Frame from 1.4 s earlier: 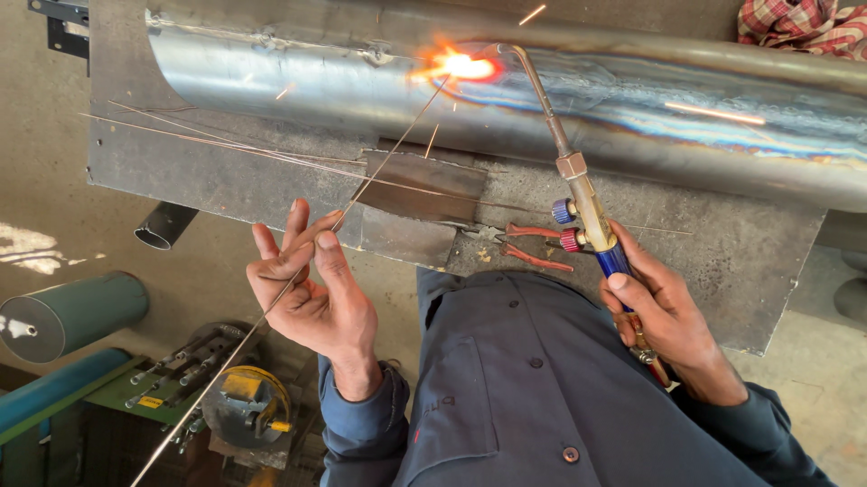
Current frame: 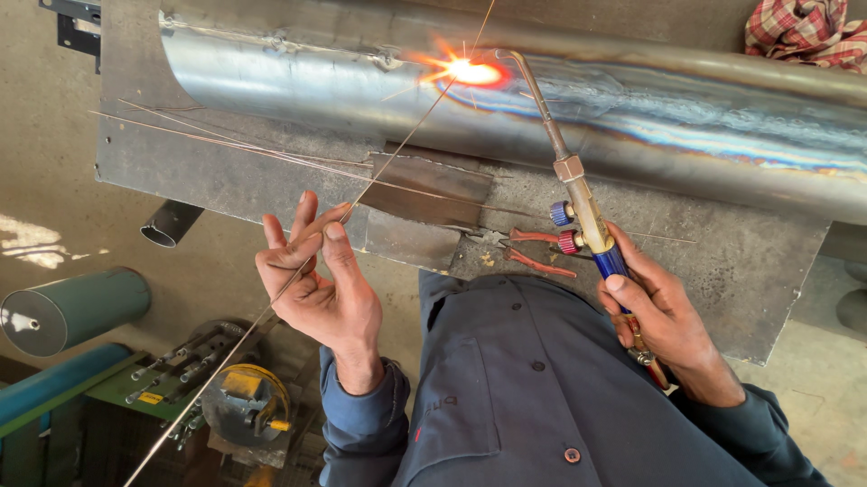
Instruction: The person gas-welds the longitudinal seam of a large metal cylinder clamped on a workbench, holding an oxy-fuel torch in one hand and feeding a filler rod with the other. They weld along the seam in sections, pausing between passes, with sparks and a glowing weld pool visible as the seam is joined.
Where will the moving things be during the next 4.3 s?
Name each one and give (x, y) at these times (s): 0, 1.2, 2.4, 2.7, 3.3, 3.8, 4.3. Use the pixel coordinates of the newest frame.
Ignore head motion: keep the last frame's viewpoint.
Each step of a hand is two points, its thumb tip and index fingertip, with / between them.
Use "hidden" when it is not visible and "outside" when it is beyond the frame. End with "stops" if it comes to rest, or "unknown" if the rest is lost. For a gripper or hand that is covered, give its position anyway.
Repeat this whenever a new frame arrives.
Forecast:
gas welding torch with blue handle: (589, 216) (625, 210) (640, 195) (623, 232) (597, 219) (591, 215) (591, 213)
long thin filler rod: (298, 275) (242, 342) (225, 406) (273, 338) (282, 327) (285, 323) (283, 319)
left hand: (334, 225)/(323, 242) (334, 221)/(324, 231) (332, 249)/(327, 237) (327, 261)/(317, 251) (325, 270)/(313, 265) (314, 280)/(303, 279) (306, 275)/(295, 289)
right hand: (610, 283)/(609, 226) (640, 279)/(624, 213) (650, 281)/(636, 217) (638, 299)/(621, 232) (619, 290)/(613, 228) (611, 284)/(609, 226) (609, 281)/(611, 222)

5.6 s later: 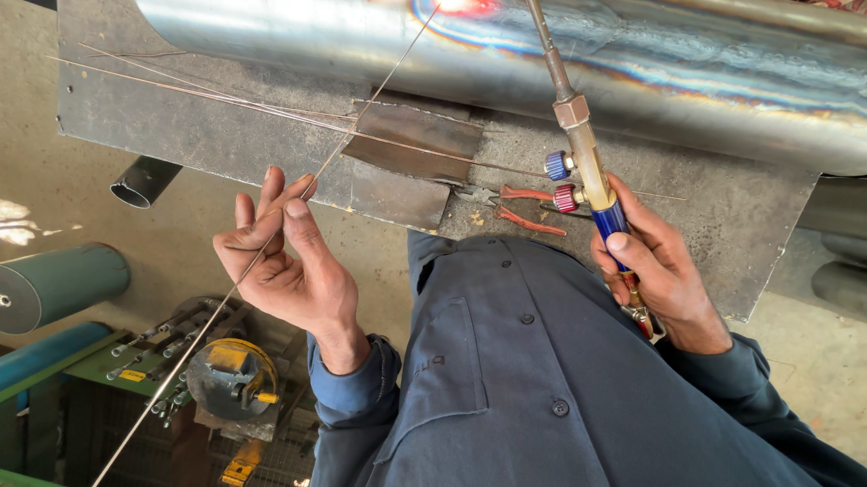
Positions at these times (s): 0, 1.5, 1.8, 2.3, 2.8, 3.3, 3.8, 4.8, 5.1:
gas welding torch with blue handle: (589, 165) (576, 156) (576, 155) (574, 154) (572, 155) (571, 152) (569, 150) (563, 147) (570, 151)
long thin filler rod: (264, 246) (255, 249) (256, 246) (254, 245) (250, 244) (248, 238) (244, 237) (236, 237) (253, 220)
left hand: (290, 202)/(284, 212) (293, 192)/(284, 205) (291, 190)/(287, 200) (291, 186)/(293, 193) (291, 181)/(288, 184) (287, 176)/(275, 190) (289, 172)/(280, 180) (285, 163)/(277, 174) (287, 162)/(289, 151)
right hand: (611, 240)/(606, 176) (598, 223)/(596, 167) (596, 222)/(592, 166) (594, 222)/(591, 164) (594, 222)/(592, 166) (590, 218)/(588, 162) (590, 217)/(586, 160) (585, 214)/(581, 158) (592, 222)/(587, 163)

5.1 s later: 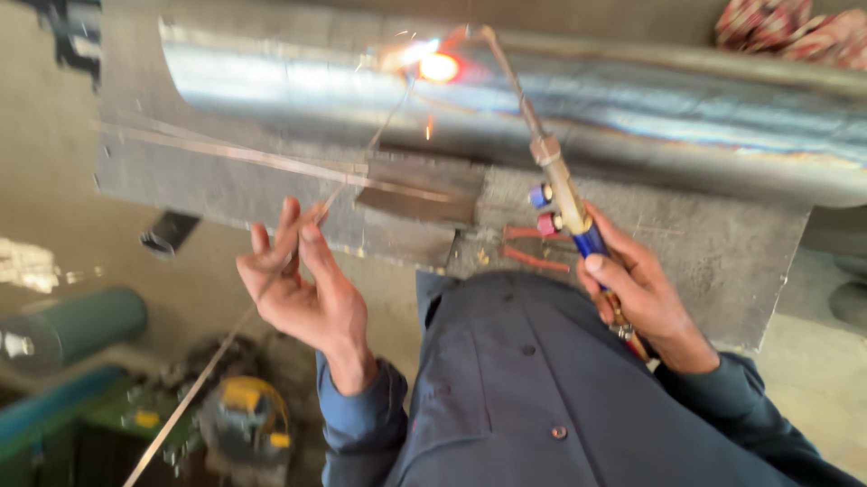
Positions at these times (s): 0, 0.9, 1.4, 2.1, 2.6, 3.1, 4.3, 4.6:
gas welding torch with blue handle: (565, 198) (588, 216) (587, 227) (553, 260) (515, 307) (529, 218) (544, 213) (553, 213)
long thin filler rod: (278, 277) (300, 234) (310, 218) (294, 257) (246, 270) (295, 231) (238, 268) (231, 266)
left hand: (308, 224)/(309, 214) (288, 254)/(285, 239) (246, 258)/(288, 262) (300, 274)/(299, 287) (282, 274)/(285, 261) (304, 243)/(299, 224) (275, 232)/(262, 242) (270, 229)/(253, 239)
right hand: (590, 264)/(582, 207) (610, 279)/(597, 223) (609, 294)/(597, 238) (555, 328)/(564, 270) (502, 384)/(523, 321) (538, 293)/(537, 238) (561, 279)/(567, 221) (570, 283)/(576, 224)

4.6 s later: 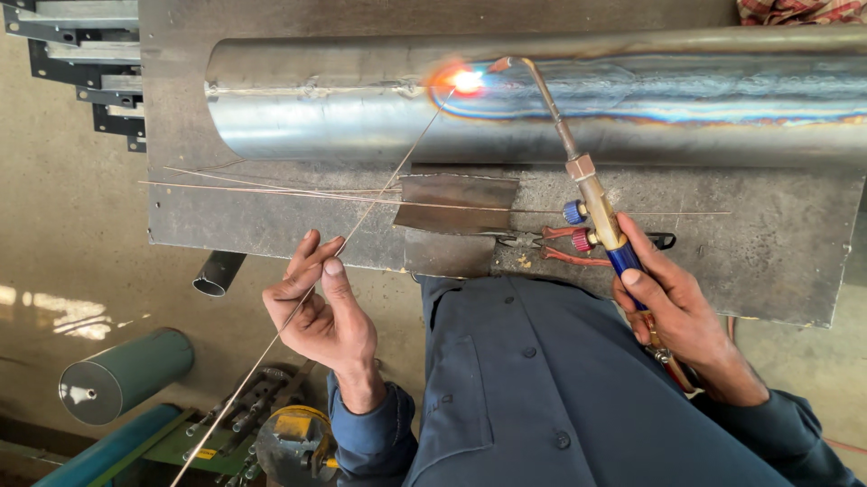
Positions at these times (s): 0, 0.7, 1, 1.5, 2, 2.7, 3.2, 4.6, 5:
gas welding torch with blue handle: (599, 211) (591, 216) (590, 215) (593, 215) (587, 215) (582, 212) (580, 212) stops
long thin filler rod: (302, 300) (299, 290) (299, 290) (302, 290) (299, 292) (295, 289) (295, 289) stops
left hand: (333, 261)/(319, 273) (323, 255)/(305, 267) (321, 254)/(305, 266) (323, 256)/(306, 269) (327, 251)/(313, 262) (326, 245)/(313, 256) (326, 245)/(311, 256) (324, 237)/(312, 255) (322, 236)/(309, 252)
right hand: (627, 278)/(623, 219) (617, 279)/(613, 222) (617, 278)/(611, 221) (618, 279)/(614, 221) (614, 277)/(609, 220) (611, 273)/(605, 215) (608, 273)/(602, 216) (605, 270)/(598, 213) (602, 269)/(595, 212)

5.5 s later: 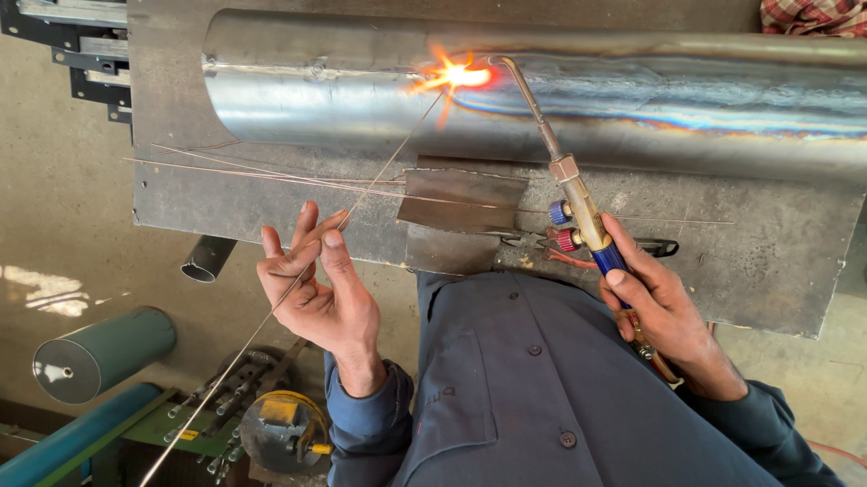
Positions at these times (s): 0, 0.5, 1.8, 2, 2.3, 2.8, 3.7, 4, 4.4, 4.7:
long thin filler rod: (290, 289) (294, 290) (282, 292) (281, 294) (279, 295) (276, 299) (271, 299) stops
left hand: (330, 232)/(317, 248) (340, 230)/(324, 246) (333, 224)/(318, 243) (333, 227)/(319, 243) (333, 226)/(319, 243) (336, 222)/(322, 239) (335, 218)/(322, 232) stops

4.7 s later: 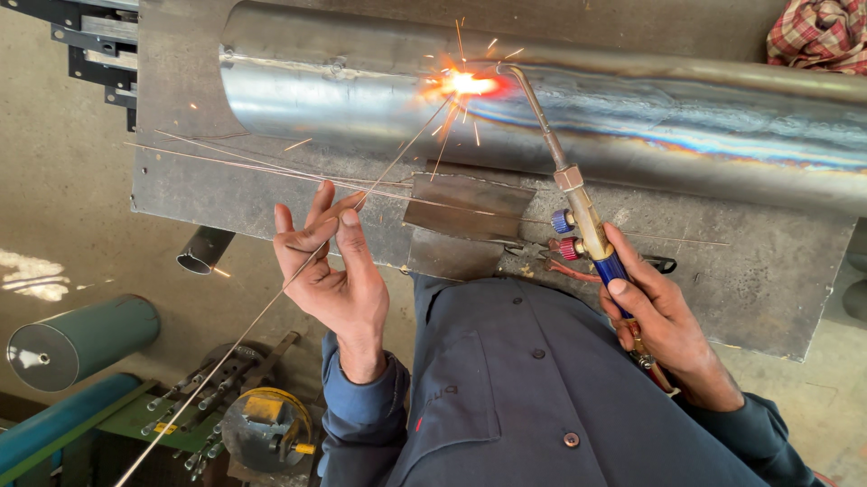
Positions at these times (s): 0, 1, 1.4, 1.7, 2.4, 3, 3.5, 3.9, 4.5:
long thin filler rod: (280, 292) (273, 292) (273, 291) (272, 291) (270, 292) (266, 292) (267, 290) (267, 288) (291, 259)
left hand: (349, 214)/(334, 227) (346, 207)/(333, 218) (348, 206)/(333, 216) (347, 204)/(333, 212) (351, 201)/(336, 211) (348, 197)/(335, 205) (348, 196)/(333, 204) (348, 192)/(334, 199) (348, 190)/(349, 188)

